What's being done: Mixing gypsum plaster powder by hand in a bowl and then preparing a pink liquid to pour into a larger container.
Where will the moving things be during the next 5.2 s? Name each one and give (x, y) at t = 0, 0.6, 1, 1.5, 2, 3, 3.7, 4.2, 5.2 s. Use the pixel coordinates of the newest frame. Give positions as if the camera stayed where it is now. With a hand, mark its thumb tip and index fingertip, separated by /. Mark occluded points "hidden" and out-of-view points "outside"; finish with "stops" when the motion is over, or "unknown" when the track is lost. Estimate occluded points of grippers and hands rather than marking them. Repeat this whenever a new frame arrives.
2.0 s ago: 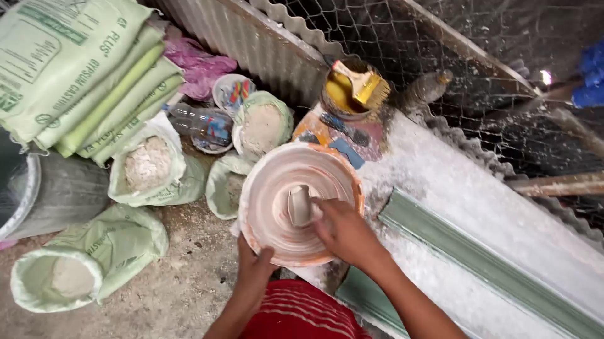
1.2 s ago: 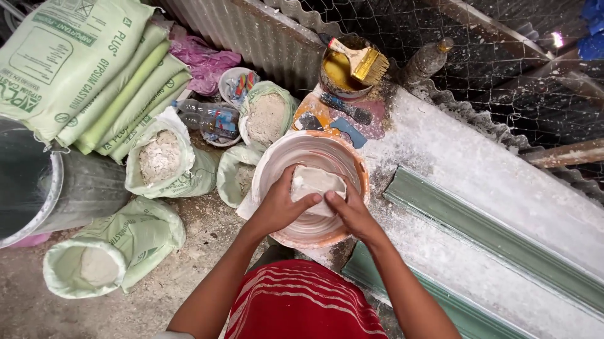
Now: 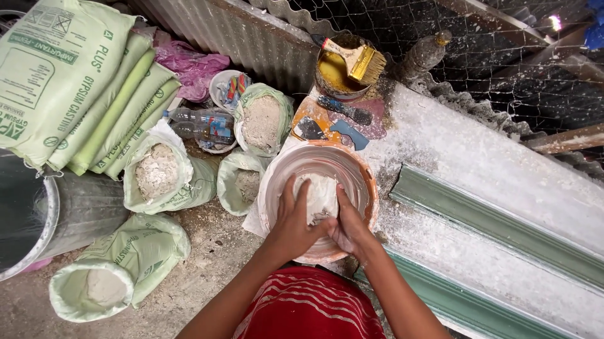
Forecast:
small white plastic scoop: (317, 197) (324, 196) (316, 197) (311, 188) (310, 180) (318, 187) (322, 174) (348, 111) (352, 128)
putty knife with purple handle: (306, 130) (306, 130) (306, 130) (308, 119) (223, 112) (313, 233) (245, 201) (251, 149) (259, 193)
left hand: (339, 221)/(309, 184) (336, 199)/(327, 174) (329, 63)/(328, 74) (334, 113)/(334, 119) (242, 111)/(224, 96) (337, 286)/(332, 269) (266, 233)/(271, 232) (251, 168)/(249, 155) (277, 171)/(277, 157)
right hand: (342, 193)/(325, 203) (327, 207)/(336, 159) (329, 180)/(334, 151) (321, 164)/(328, 135) (322, 178)/(328, 149) (352, 234)/(354, 183) (348, 175)/(340, 172) (374, 98)/(360, 109) (309, 261)/(307, 232)

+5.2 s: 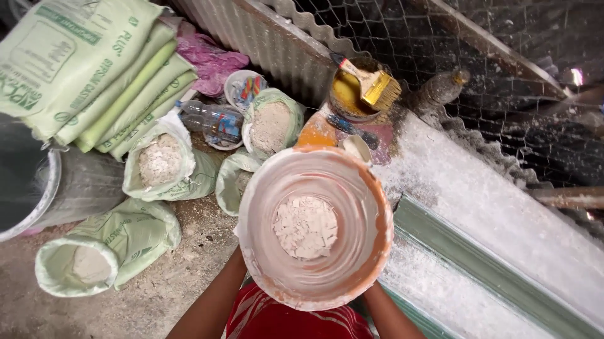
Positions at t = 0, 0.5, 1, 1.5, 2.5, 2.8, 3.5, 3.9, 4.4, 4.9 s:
orange plastic bowl: (315, 226) (246, 294) (267, 309) (279, 286) (278, 266) (301, 261) (331, 238) (285, 243) (279, 260) (280, 265)
putty knife with purple handle: (248, 233) (249, 262) hidden hidden hidden hidden hidden (260, 283) (276, 264) hidden
left hand: (272, 199)/(275, 184) (120, 294)/(136, 272) outside outside/(215, 316) (228, 286)/(210, 260) (225, 312)/(219, 278) (263, 252)/(255, 243) (258, 300)/(258, 284) (279, 276)/(279, 270) (276, 271)/(278, 272)

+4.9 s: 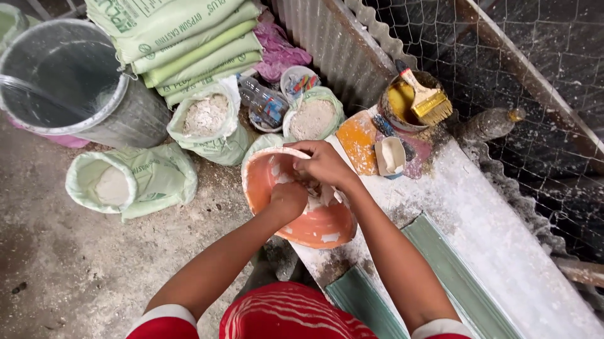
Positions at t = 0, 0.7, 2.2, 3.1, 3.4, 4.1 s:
orange plastic bowl: (299, 198) (273, 206) (289, 209) (315, 214) (299, 224) (288, 242)
putty knife with purple handle: hidden hidden (288, 206) (327, 200) (331, 239) (320, 222)
left hand: (296, 197)/(298, 200) (278, 207)/(276, 210) (299, 194)/(295, 202) (327, 187)/(334, 189) (348, 219)/(347, 213) (345, 222)/(336, 216)
right hand: (295, 167)/(287, 157) (266, 169)/(257, 153) (300, 173)/(296, 162) (357, 194)/(357, 184) (334, 201)/(334, 194) (288, 210)/(284, 195)

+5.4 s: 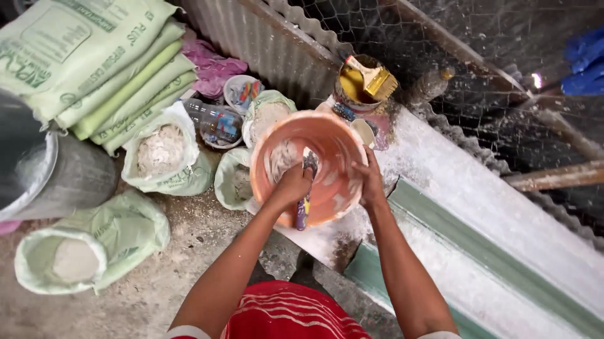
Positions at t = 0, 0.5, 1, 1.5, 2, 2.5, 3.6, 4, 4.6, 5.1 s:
orange plastic bowl: (308, 169) (293, 163) (272, 157) (262, 151) (251, 137) (232, 134) (215, 131) (221, 132) (256, 139) (269, 165)
putty knife with purple handle: (306, 186) (303, 192) (272, 193) (273, 200) (246, 190) hidden hidden (202, 130) (242, 130) (244, 144)
left hand: (312, 168)/(311, 176) (312, 178)/(306, 188) (288, 189)/(282, 197) (279, 186)/(279, 196) (256, 185)/(254, 197) (247, 168)/(246, 173) (215, 145)/(208, 148) (186, 138)/(193, 141) (233, 145)/(239, 146) (288, 181)/(288, 179)
right hand: (347, 168)/(354, 148) (330, 163)/(339, 148) (308, 148)/(314, 132) (305, 143)/(309, 131) (287, 116)/(293, 107) (246, 108)/(248, 97) (227, 106)/(226, 90) (237, 103)/(234, 90) (290, 131)/(302, 117) (293, 146)/(290, 122)

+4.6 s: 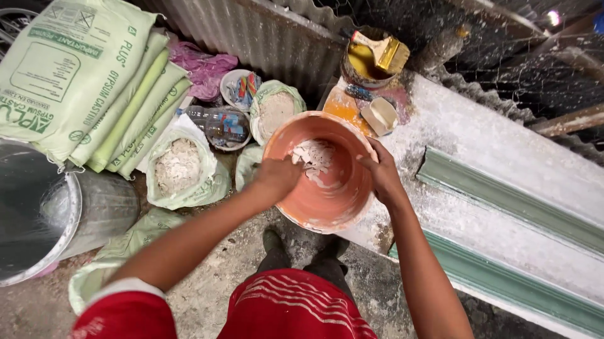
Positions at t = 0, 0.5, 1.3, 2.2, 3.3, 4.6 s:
orange plastic bowl: (320, 171) (337, 195) (323, 205) (318, 201) (329, 206) (361, 200)
putty knife with purple handle: (295, 160) (295, 171) (294, 188) hidden (327, 214) (330, 238)
left hand: (291, 178)/(294, 176) (345, 198)/(343, 195) (339, 187)/(339, 196) (296, 181)/(294, 189) (349, 212)/(344, 219) (366, 246)/(361, 255)
right hand: (357, 158)/(362, 139) (358, 170)/(349, 146) (339, 174)/(320, 152) (323, 163)/(304, 146) (339, 170)/(328, 158) (395, 170)/(390, 149)

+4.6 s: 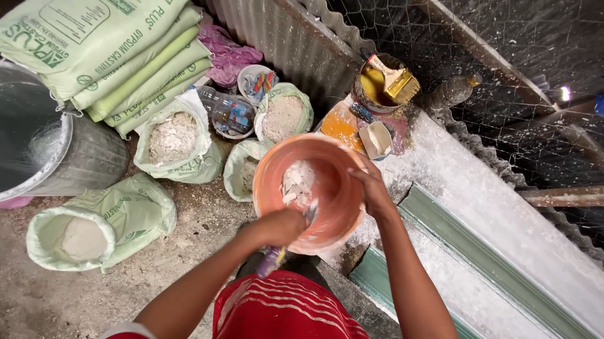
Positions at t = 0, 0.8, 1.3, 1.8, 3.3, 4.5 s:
orange plastic bowl: (310, 193) (234, 173) (207, 136) (197, 105) (457, 141) (450, 105)
putty knife with purple handle: (288, 235) (307, 164) (307, 164) (307, 164) (353, 123) (343, 132)
left hand: (297, 236)/(292, 245) (181, 183)/(190, 175) (180, 130)/(185, 126) (158, 85)/(164, 91) (387, 97)/(389, 87) (479, 16)/(479, 14)
right hand: (348, 171)/(352, 152) (248, 175)/(257, 166) (224, 153)/(216, 150) (228, 130)/(217, 125) (503, 151)/(493, 139) (488, 113)/(477, 117)

